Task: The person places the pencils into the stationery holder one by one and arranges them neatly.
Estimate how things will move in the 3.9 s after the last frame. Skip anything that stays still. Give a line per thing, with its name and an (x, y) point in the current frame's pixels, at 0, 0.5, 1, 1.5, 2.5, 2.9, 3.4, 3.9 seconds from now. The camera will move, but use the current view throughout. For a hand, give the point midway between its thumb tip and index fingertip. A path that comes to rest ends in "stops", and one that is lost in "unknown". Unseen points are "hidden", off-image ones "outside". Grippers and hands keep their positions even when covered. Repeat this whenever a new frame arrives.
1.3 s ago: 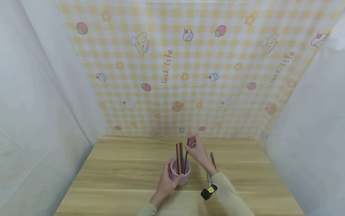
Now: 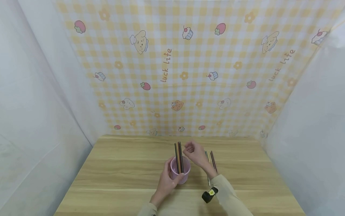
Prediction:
reddish-brown pencil: (215, 164) (215, 164) (215, 164) (215, 164) (222, 170) (220, 166) (213, 153) (203, 143)
right hand: (183, 151) (196, 148) (212, 150) (214, 154) (217, 159) (215, 149) (211, 137) (204, 127)

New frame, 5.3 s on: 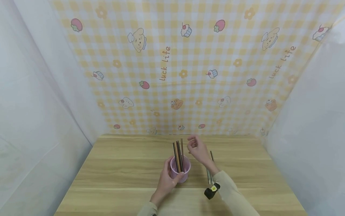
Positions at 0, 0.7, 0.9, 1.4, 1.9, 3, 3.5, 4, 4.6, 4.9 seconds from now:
black pencil: (213, 158) (213, 158) (213, 158) (213, 158) (216, 168) (216, 164) (209, 154) (201, 146) (192, 145) (189, 150)
right hand: (186, 144) (201, 145) (204, 146) (211, 150) (213, 156) (211, 148) (206, 139) (201, 131) (194, 132) (189, 138)

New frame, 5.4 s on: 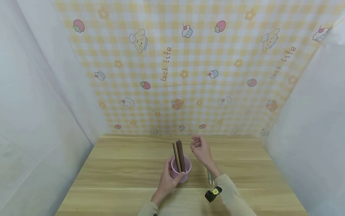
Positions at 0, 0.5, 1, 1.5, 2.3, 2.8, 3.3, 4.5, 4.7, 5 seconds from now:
yellow pencil: (212, 168) (212, 168) (212, 168) (212, 168) (214, 168) (215, 168) (214, 163) (198, 141) (194, 144) (189, 150)
right hand: (190, 143) (202, 143) (209, 147) (209, 157) (210, 158) (210, 158) (211, 150) (199, 128) (195, 131) (189, 138)

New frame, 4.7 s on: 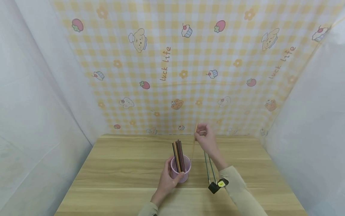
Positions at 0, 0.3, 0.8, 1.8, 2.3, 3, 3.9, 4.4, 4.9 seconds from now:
yellow pencil: (194, 144) (189, 150) (186, 157) (183, 154) stops
right hand: (195, 131) (189, 138) (185, 148) (181, 144) (180, 145) (192, 146) (210, 156) (210, 161) (211, 149)

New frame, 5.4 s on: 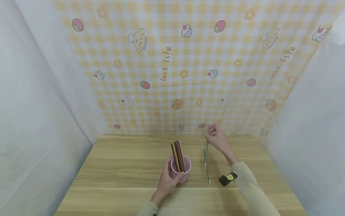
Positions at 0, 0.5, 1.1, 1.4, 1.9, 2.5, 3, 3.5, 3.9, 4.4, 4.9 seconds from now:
green pencil: (206, 145) (194, 140) (187, 152) (185, 156) (181, 156) stops
green pencil: (207, 167) (207, 167) (207, 167) (207, 167) (207, 167) (207, 167) (212, 164) (215, 166) (212, 164) (206, 145) (198, 135)
right hand: (206, 132) (196, 130) (186, 146) (184, 150) (189, 148) (207, 153) (206, 155) (209, 157) (206, 151) (201, 130) (195, 121)

